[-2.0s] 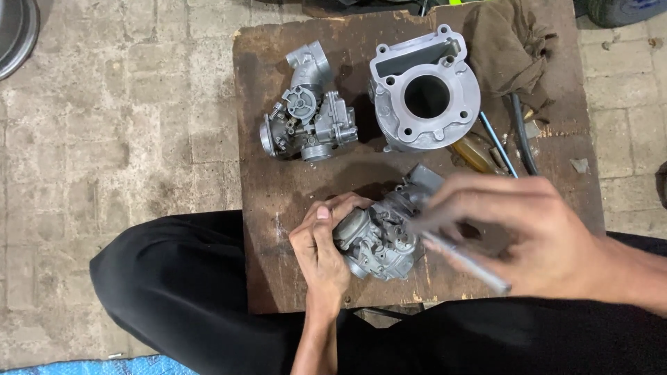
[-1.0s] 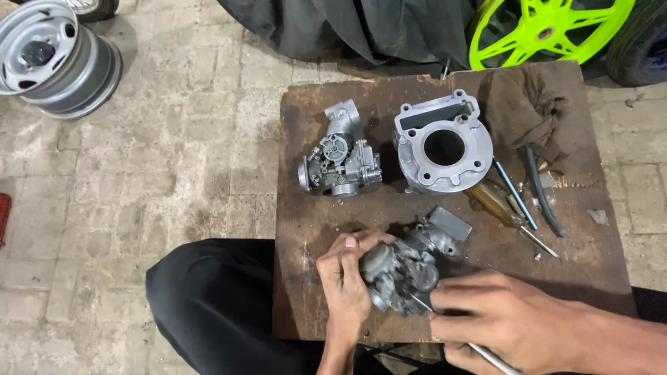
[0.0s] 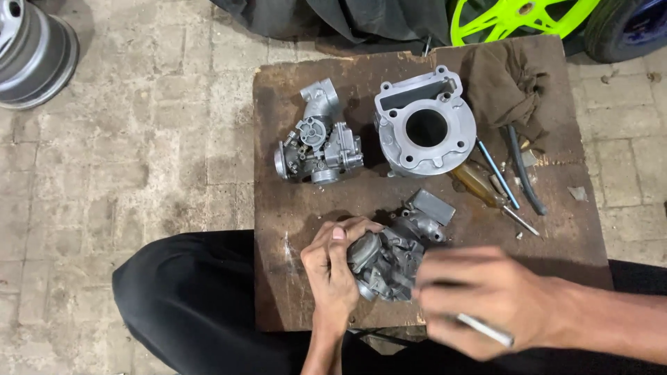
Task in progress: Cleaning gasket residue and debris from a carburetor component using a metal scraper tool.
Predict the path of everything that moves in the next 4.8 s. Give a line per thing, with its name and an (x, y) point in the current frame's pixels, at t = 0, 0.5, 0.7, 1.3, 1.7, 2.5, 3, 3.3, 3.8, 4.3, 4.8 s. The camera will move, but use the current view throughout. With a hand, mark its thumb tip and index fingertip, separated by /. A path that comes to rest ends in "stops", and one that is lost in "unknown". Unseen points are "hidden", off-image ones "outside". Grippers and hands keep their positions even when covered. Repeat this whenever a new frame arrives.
grey carburetor with domed cap: (390, 258) (388, 259) (387, 257) (388, 255) (392, 260) (399, 263) (403, 262) (403, 266) (410, 266) (412, 271) (410, 276)
slim silver scraper tool: (454, 314) (447, 304) (446, 305) (439, 309) (440, 315) (448, 304) (452, 329) (459, 317) (462, 324) (459, 335) (456, 309)
left hand: (337, 230)/(374, 226) (336, 232)/(376, 226) (336, 230)/(377, 227) (339, 232)/(379, 229) (347, 236)/(385, 233) (352, 268)/(389, 238) (357, 254)/(400, 243) (355, 255)/(398, 243) (359, 255)/(401, 243) (370, 255)/(405, 247) (371, 262)/(402, 244)
right hand: (425, 307)/(434, 320) (414, 307)/(431, 306) (409, 306)/(429, 304) (406, 308)/(429, 310) (414, 319)/(441, 320) (419, 312)/(432, 314) (420, 328)/(431, 328) (423, 319)/(437, 319) (427, 318)/(446, 322) (423, 328)/(459, 334) (425, 315)/(446, 316)

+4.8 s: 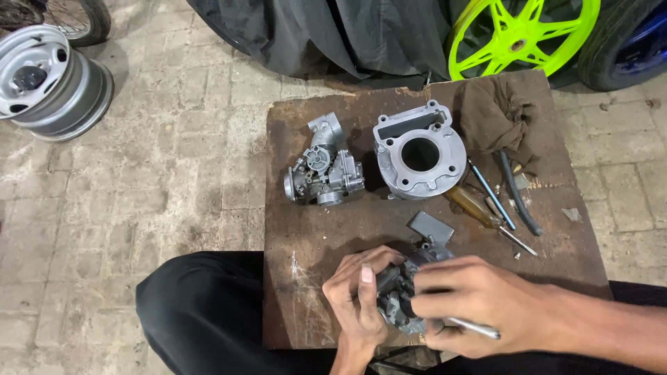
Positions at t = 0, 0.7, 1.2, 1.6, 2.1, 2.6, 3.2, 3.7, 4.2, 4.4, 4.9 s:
grey carburetor with domed cap: (402, 286) (400, 285) (403, 282) (403, 286) (408, 286) (409, 287) (377, 262) (369, 266) stops
slim silver scraper tool: (446, 318) (446, 321) (449, 336) (456, 328) (460, 352) (473, 367) (468, 329) (420, 323) (427, 322) (420, 318) (421, 314)
left hand: (366, 272)/(397, 258) (366, 269)/(395, 258) (365, 267)/(394, 256) (364, 266)/(396, 259) (367, 272)/(398, 261) (368, 266)/(399, 263) (364, 268)/(358, 234) (390, 303)/(361, 239) (388, 307)/(363, 239) (391, 305)/(364, 240) (388, 305)/(360, 236)
right hand: (418, 325)/(436, 325) (412, 324)/(436, 320) (423, 334)/(438, 337) (429, 321)/(441, 332) (426, 341)/(441, 349) (427, 356)/(469, 365) (434, 321)/(437, 316) (390, 322)/(391, 309) (402, 308)/(397, 317) (391, 315)/(397, 307) (386, 312)/(393, 307)

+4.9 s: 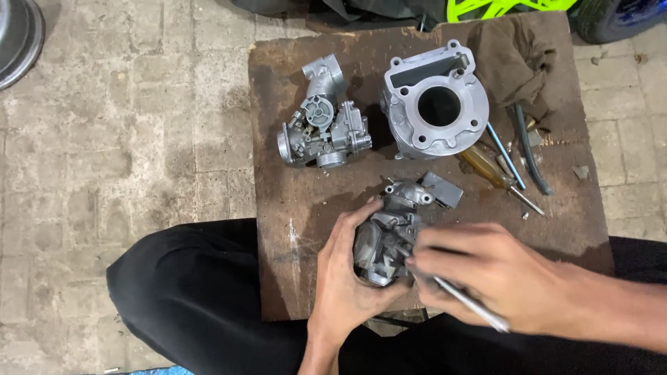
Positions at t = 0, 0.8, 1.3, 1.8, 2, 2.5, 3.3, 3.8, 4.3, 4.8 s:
slim silver scraper tool: (451, 289) (442, 271) (438, 270) (441, 279) (430, 272) (440, 267) (446, 261) (448, 288) (443, 268) (452, 280)
right hand: (411, 286)/(419, 281) (414, 263)/(414, 262) (408, 263)/(402, 257) (421, 268)/(407, 270) (410, 257)/(406, 258) (414, 254)/(412, 262) (420, 259)/(415, 253) (426, 276)/(430, 276) (414, 261)/(417, 255) (433, 273)/(418, 275)

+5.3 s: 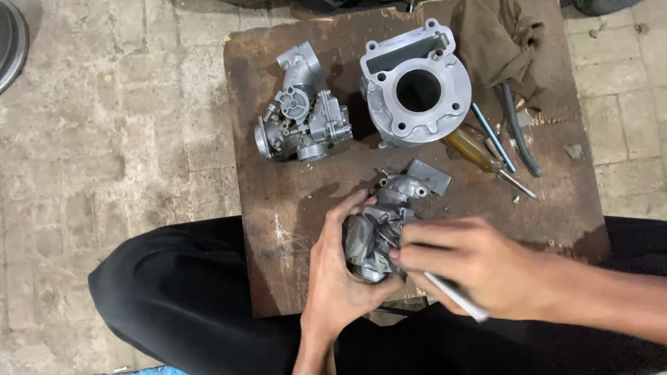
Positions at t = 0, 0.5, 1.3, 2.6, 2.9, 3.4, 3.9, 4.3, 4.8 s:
slim silver scraper tool: (435, 280) (432, 275) (520, 216) (507, 178) (491, 179) (483, 215) (491, 213) (508, 142) (484, 161)
left hand: (400, 272)/(361, 195) (398, 271)/(361, 193) (410, 265)/(361, 194) (411, 266)/(357, 194) (421, 284)/(351, 192) (350, 259)/(359, 211) (379, 288)/(358, 204) (390, 311)/(427, 191) (393, 286)/(387, 196)
right hand: (412, 271)/(400, 268) (410, 261)/(403, 271) (459, 229)/(463, 225) (480, 192)/(473, 151) (467, 186)/(456, 156) (450, 213)/(446, 203) (457, 207)/(448, 201) (501, 181)/(526, 159) (493, 192)/(504, 186)

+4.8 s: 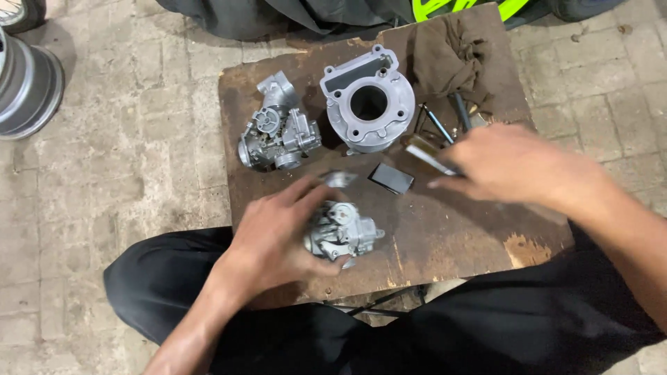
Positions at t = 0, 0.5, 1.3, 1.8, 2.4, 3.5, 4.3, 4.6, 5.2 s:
grey carburetor with domed cap: (340, 224) (330, 215) (344, 238) (339, 218) (335, 224) (344, 223) stops
slim silver scraper tool: (434, 160) (418, 161) (391, 162) stops
folded dark grey sandpaper: (391, 178) (390, 178) (388, 194) (370, 189) hidden hidden hidden hidden hidden
left hand: (349, 271)/(342, 193) (331, 266)/(315, 176) (370, 267)/(313, 192) (363, 239)/(325, 183) (355, 237)/(317, 181) (359, 239)/(323, 181) stops
right hand: (441, 186)/(454, 181) (382, 201)/(396, 168) (389, 200)/(383, 187) (373, 191)/(356, 192) (353, 239)/(341, 226) (353, 211)/(343, 205) (347, 252)/(339, 239) (350, 238)/(347, 240) (355, 243)/(345, 233)

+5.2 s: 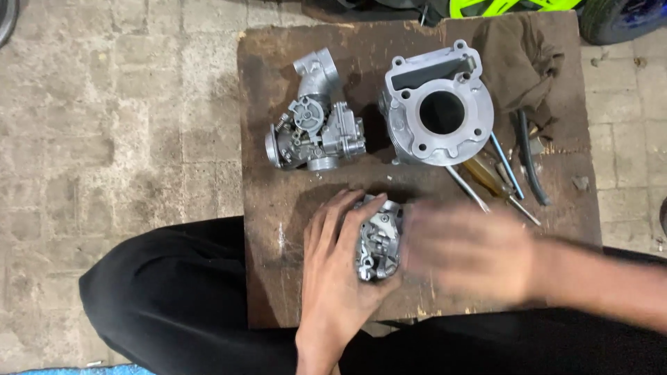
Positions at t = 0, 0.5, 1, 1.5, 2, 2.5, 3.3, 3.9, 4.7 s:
grey carburetor with domed cap: (379, 241) (380, 243) (381, 243) (380, 242) (380, 241) (380, 243) (385, 246) (393, 247) (394, 247)
left hand: (402, 267)/(381, 199) (412, 266)/(381, 199) (420, 272)/(383, 200) (410, 271)/(381, 201) (416, 270)/(382, 200) (403, 272)/(380, 199) (408, 276)/(386, 200) (415, 280)/(389, 202) (411, 289)/(397, 206)
right hand: (415, 280)/(405, 268) (415, 295)/(403, 285) (407, 294)/(400, 286) (404, 303)/(398, 287) (400, 289)/(397, 284) (414, 278)/(405, 267) (410, 268)/(408, 266) (444, 218)/(431, 216) (448, 232)/(430, 228)

